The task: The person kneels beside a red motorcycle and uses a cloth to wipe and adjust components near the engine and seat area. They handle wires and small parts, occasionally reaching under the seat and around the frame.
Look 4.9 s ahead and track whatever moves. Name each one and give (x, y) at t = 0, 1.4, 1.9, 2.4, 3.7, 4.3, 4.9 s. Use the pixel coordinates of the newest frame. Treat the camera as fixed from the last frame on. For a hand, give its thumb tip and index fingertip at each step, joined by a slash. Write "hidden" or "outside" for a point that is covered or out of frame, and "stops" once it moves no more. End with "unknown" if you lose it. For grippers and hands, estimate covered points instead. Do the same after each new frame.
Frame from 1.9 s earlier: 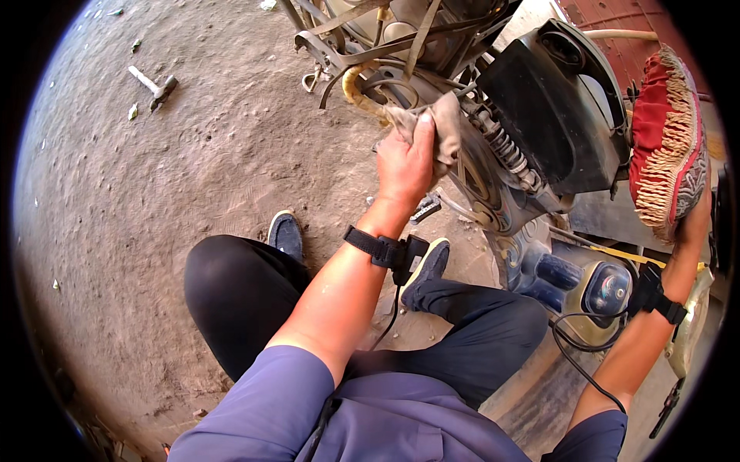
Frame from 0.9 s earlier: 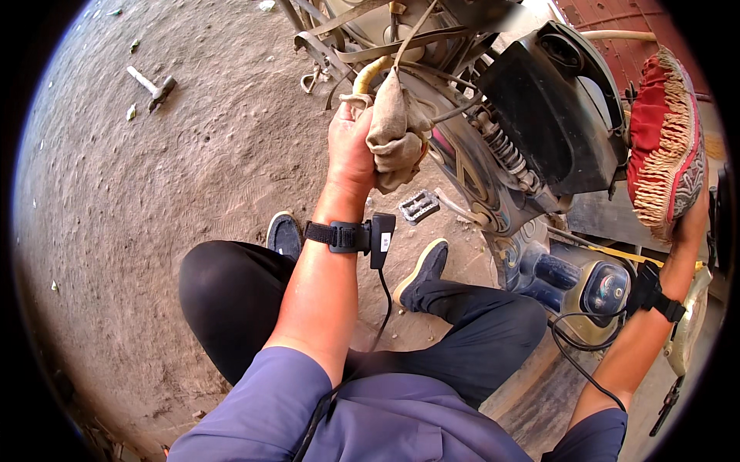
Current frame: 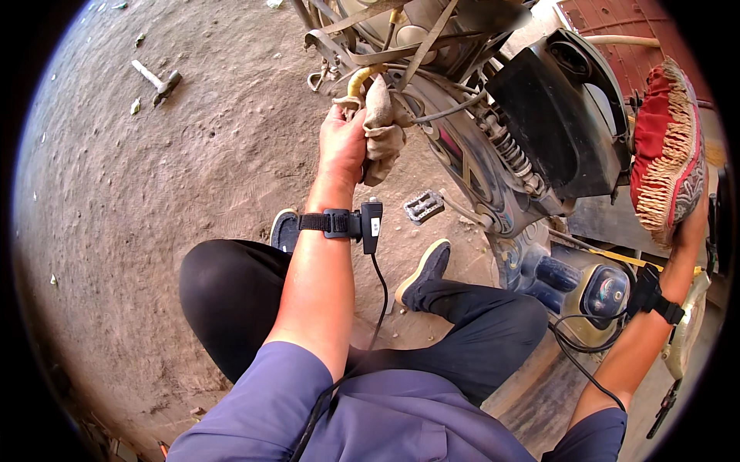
beige wiping cloth: (383, 133) (385, 91) (397, 106) (382, 149) (513, 107) (412, 68) (417, 60)
dark rubber strap: (425, 49) (440, 36) (440, 36) (496, 60) (533, 28) (469, 0) outside
yellow cord with curled end: (360, 79) (410, 5) (408, 18) (432, 117) outside stops
left hand: (369, 103)/(366, 97) (365, 77)/(344, 63) (387, 88)/(374, 81) (390, 122)/(374, 110) (510, 69)/(501, 53) (390, 42)/(386, 22) (396, 31)/(393, 14)
right hand: (698, 175)/(694, 154) (696, 166)/(687, 145) (692, 161)/(684, 141) (688, 152)/(679, 133) (689, 157)/(682, 138) unknown

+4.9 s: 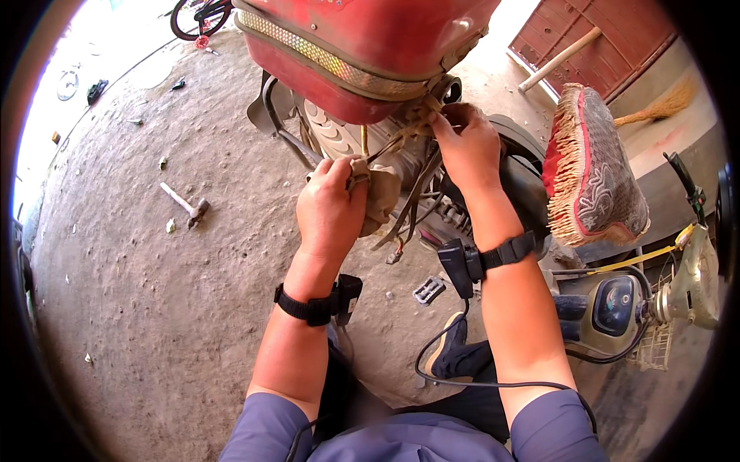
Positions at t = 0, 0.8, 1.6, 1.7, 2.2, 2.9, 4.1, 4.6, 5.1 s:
beige wiping cloth: (379, 194) (383, 184) (386, 184) (383, 182) (387, 174) (396, 176) (390, 185) (395, 186) (400, 187)
dark rubber strap: (391, 143) (387, 132) (389, 131) (388, 131) (390, 126) (400, 123) (443, 103) (466, 93) (475, 105)
frayed yellow strap: (416, 120) (415, 113) (421, 107) (414, 110) (425, 104) (430, 102) (440, 104) (456, 104) (460, 126)
left hand: (361, 178)/(357, 165) (366, 167)/(363, 148) (366, 168)/(364, 149) (360, 164)/(358, 146) (369, 158)/(363, 141) (375, 161)/(363, 137) (371, 168)/(357, 150) (376, 167)/(364, 152) (381, 171)/(369, 159)
right hand: (435, 115)/(446, 116) (424, 109)/(440, 102) (418, 110)/(430, 105) (427, 111)/(432, 105) (436, 108)/(441, 93) (445, 93)/(444, 87) (462, 95)/(451, 107) (491, 88)/(475, 100) (509, 120)/(494, 124)

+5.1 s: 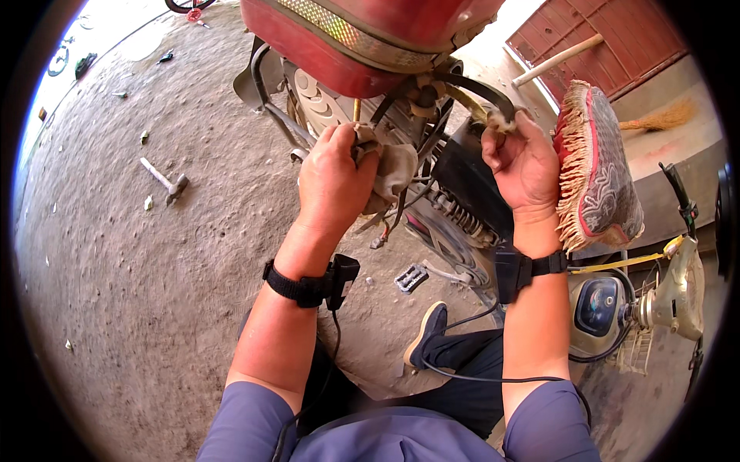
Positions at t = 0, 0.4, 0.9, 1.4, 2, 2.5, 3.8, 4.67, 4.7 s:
dark rubber strap: (481, 90) (488, 111) (483, 133) (460, 150) (483, 146) (405, 188) (423, 172) (450, 85) (451, 85)
frayed yellow strap: (472, 106) (480, 129) (463, 152) stops
left hand: (372, 150)/(360, 137) (375, 151)/(361, 138) (372, 152)/(358, 140) (368, 150)/(353, 139) (362, 147)/(347, 141) stops
right hand: (513, 110)/(497, 112) (518, 131)/(506, 130) (501, 174)/(494, 172) (479, 199)/(469, 201) (515, 205)/(501, 200) (465, 229)/(462, 218) (419, 86)/(436, 74) (419, 109)/(428, 96) (417, 111)/(426, 97)

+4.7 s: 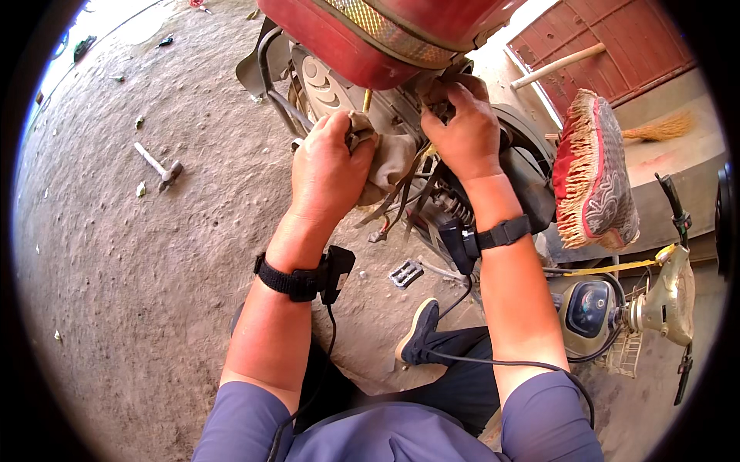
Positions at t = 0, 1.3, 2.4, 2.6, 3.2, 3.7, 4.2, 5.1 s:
beige wiping cloth: (388, 159) (381, 159) (383, 161) (386, 161) (383, 163) (393, 206) (413, 248) (410, 232)
dark rubber strap: (462, 83) (456, 84) (461, 87) (453, 91) (443, 105) (410, 125) (437, 156) (450, 221)
frayed yellow strap: (429, 152) (439, 130) (466, 100) (451, 114) (452, 131) (448, 141) (450, 136) (445, 153)
left hand: (372, 137)/(355, 133) (363, 134)/(347, 128) (365, 136)/(349, 132) (364, 137)/(352, 126) (365, 136)/(351, 135) (413, 169)/(414, 158) (431, 228)/(423, 221) (420, 176)/(433, 186)
right hand: (427, 106)/(436, 93) (436, 90)/(455, 91) (493, 94)/(477, 95) (479, 112)/(465, 107) (469, 156)/(456, 149) (451, 211)/(443, 199) (454, 187)/(445, 179) (458, 253)/(457, 249)

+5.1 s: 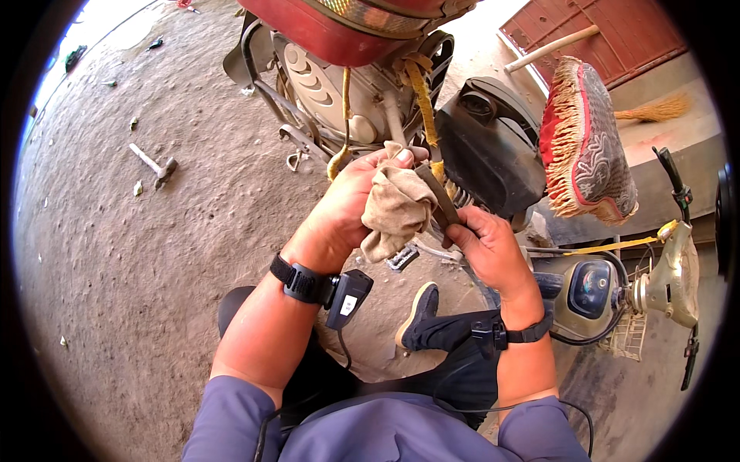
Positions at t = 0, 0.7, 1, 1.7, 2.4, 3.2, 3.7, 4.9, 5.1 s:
beige wiping cloth: (395, 208) (368, 186) (237, 133) (254, 168) (372, 181) (379, 191) (391, 201) (384, 218) (382, 220)
dark rubber strap: (437, 196) (399, 218) (446, 219) (465, 184) (264, 186) stops
frayed yellow strap: (427, 115) (427, 115) (427, 115) (427, 115) (427, 115) (415, 125) (410, 125) (401, 125) (401, 126)
left hand: (402, 150)/(417, 161) (318, 141)/(323, 143) (225, 112)/(233, 110) (245, 129)/(241, 131) (365, 143)/(353, 141) (379, 156)/(365, 154) (407, 154)/(402, 155) (398, 161)/(375, 170) (398, 164)/(371, 171)
right hand: (448, 229)/(447, 226) (409, 270)/(419, 267) (451, 246)/(453, 250) (463, 213)/(445, 219) (429, 205)/(428, 183) (407, 154)/(415, 153) (409, 169)/(418, 164) (396, 81)/(391, 99) (396, 81)/(390, 99)

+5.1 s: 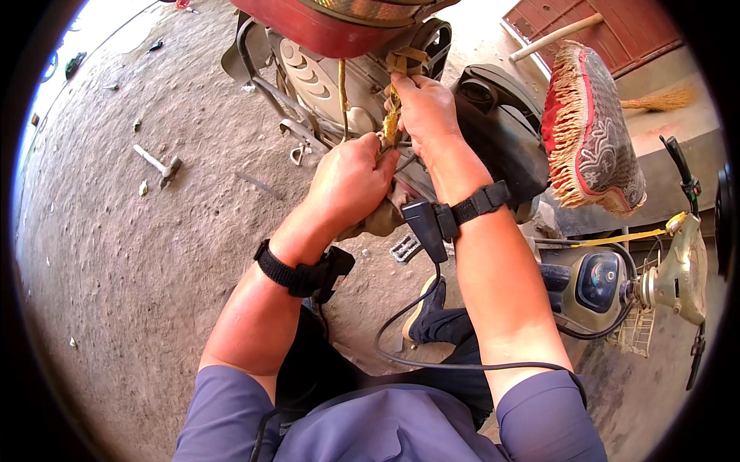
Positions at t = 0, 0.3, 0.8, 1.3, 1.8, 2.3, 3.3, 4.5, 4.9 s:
beige wiping cloth: (382, 213) (379, 216) (366, 186) (350, 168) (347, 158) (353, 159) (400, 138) (409, 125) (397, 123)
frayed yellow strap: (392, 115) (391, 119) (383, 103) (369, 87) (366, 83) (368, 85) (397, 69) (399, 61) (398, 57)
left hand: (396, 155)/(369, 162) (396, 157)/(372, 164) (369, 133)/(352, 139) (351, 116)/(338, 122) (346, 106)/(332, 114) (347, 110)/(336, 117) (395, 88)/(387, 87) (406, 85)/(384, 55) (384, 89)/(374, 63)
right hand: (392, 71)/(387, 89) (393, 69)/(387, 89) (401, 83)/(392, 92) (420, 71)/(431, 63) (425, 77)/(432, 65) (433, 50)/(428, 49) (419, 63)/(427, 56) (431, 51)/(433, 42) (433, 44)/(434, 36)

